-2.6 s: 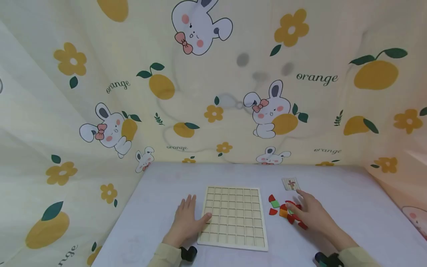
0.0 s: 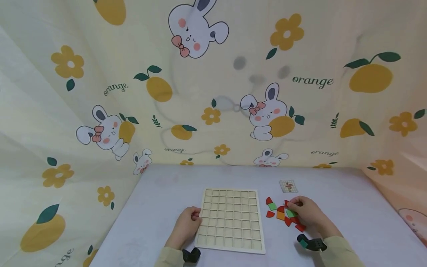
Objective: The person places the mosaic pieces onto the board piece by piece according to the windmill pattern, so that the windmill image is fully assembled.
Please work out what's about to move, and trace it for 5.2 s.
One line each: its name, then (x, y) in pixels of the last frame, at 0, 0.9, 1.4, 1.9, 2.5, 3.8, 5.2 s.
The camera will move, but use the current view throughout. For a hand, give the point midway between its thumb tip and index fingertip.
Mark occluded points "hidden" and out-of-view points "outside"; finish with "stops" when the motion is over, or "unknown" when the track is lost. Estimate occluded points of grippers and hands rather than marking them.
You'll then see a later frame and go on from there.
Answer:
red quarter-circle mosaic piece: (287, 203) (284, 197) (243, 199) (230, 200) stops
right hand: (292, 205) (288, 198) (249, 197) (234, 198) (233, 202) (233, 201) (296, 204)

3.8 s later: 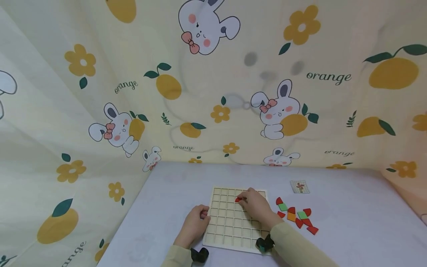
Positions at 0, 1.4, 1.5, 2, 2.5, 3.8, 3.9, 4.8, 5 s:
red quarter-circle mosaic piece: (308, 211) (308, 211) (308, 211) (308, 211) (308, 210) (300, 206) (292, 203) (238, 202) (237, 202)
right hand: (242, 200) (308, 205) (309, 205) (309, 208) (309, 211) (304, 207) (296, 204) (241, 202) (241, 203)

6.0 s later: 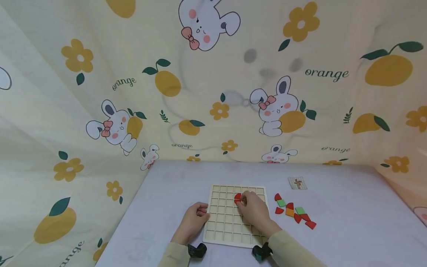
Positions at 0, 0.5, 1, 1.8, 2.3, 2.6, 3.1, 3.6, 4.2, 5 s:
red quarter-circle mosaic piece: (290, 205) (290, 205) (290, 205) (290, 205) (289, 205) (289, 205) (290, 205) (291, 204) (291, 195) (247, 200)
right hand: (243, 203) (246, 201) (271, 200) (296, 203) (293, 205) (294, 205) (296, 206) (297, 204) (297, 195) (253, 199)

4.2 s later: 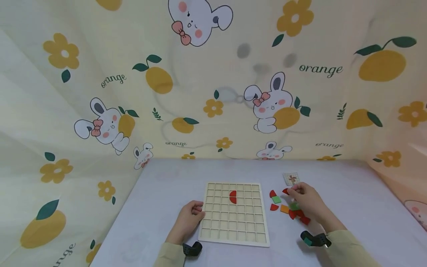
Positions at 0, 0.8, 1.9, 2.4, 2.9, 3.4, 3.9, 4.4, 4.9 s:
red quarter-circle mosaic piece: (286, 191) (242, 198) (240, 202) stops
right hand: (292, 191) (248, 196) (246, 199) (244, 202) (246, 201) (245, 199) (251, 199) (274, 197) (297, 201)

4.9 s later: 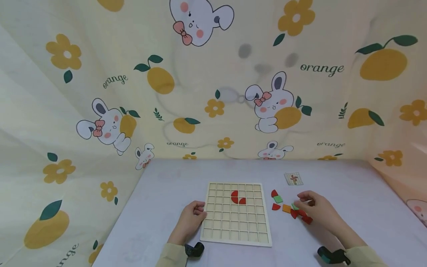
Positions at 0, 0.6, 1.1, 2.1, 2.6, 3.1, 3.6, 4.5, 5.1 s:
red quarter-circle mosaic piece: (307, 220) (307, 220) (306, 218) (309, 220) (296, 214) (258, 201) (250, 199) stops
right hand: (299, 200) (306, 206) (308, 216) (312, 221) (302, 213) (265, 200) (255, 199) (254, 202) (255, 203)

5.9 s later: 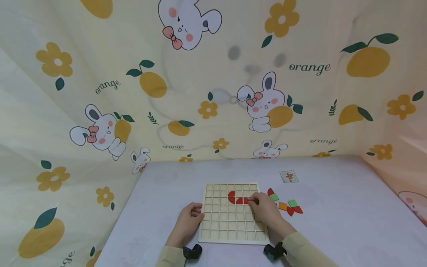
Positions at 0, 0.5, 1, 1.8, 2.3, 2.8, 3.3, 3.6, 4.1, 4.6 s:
red quarter-circle mosaic piece: (298, 210) (298, 210) (298, 210) (298, 210) (297, 209) (297, 209) (300, 208) (301, 208) (288, 199) (253, 200)
right hand: (252, 203) (261, 200) (287, 199) (303, 208) (302, 210) (301, 209) (304, 210) (307, 209) (293, 200) (259, 200)

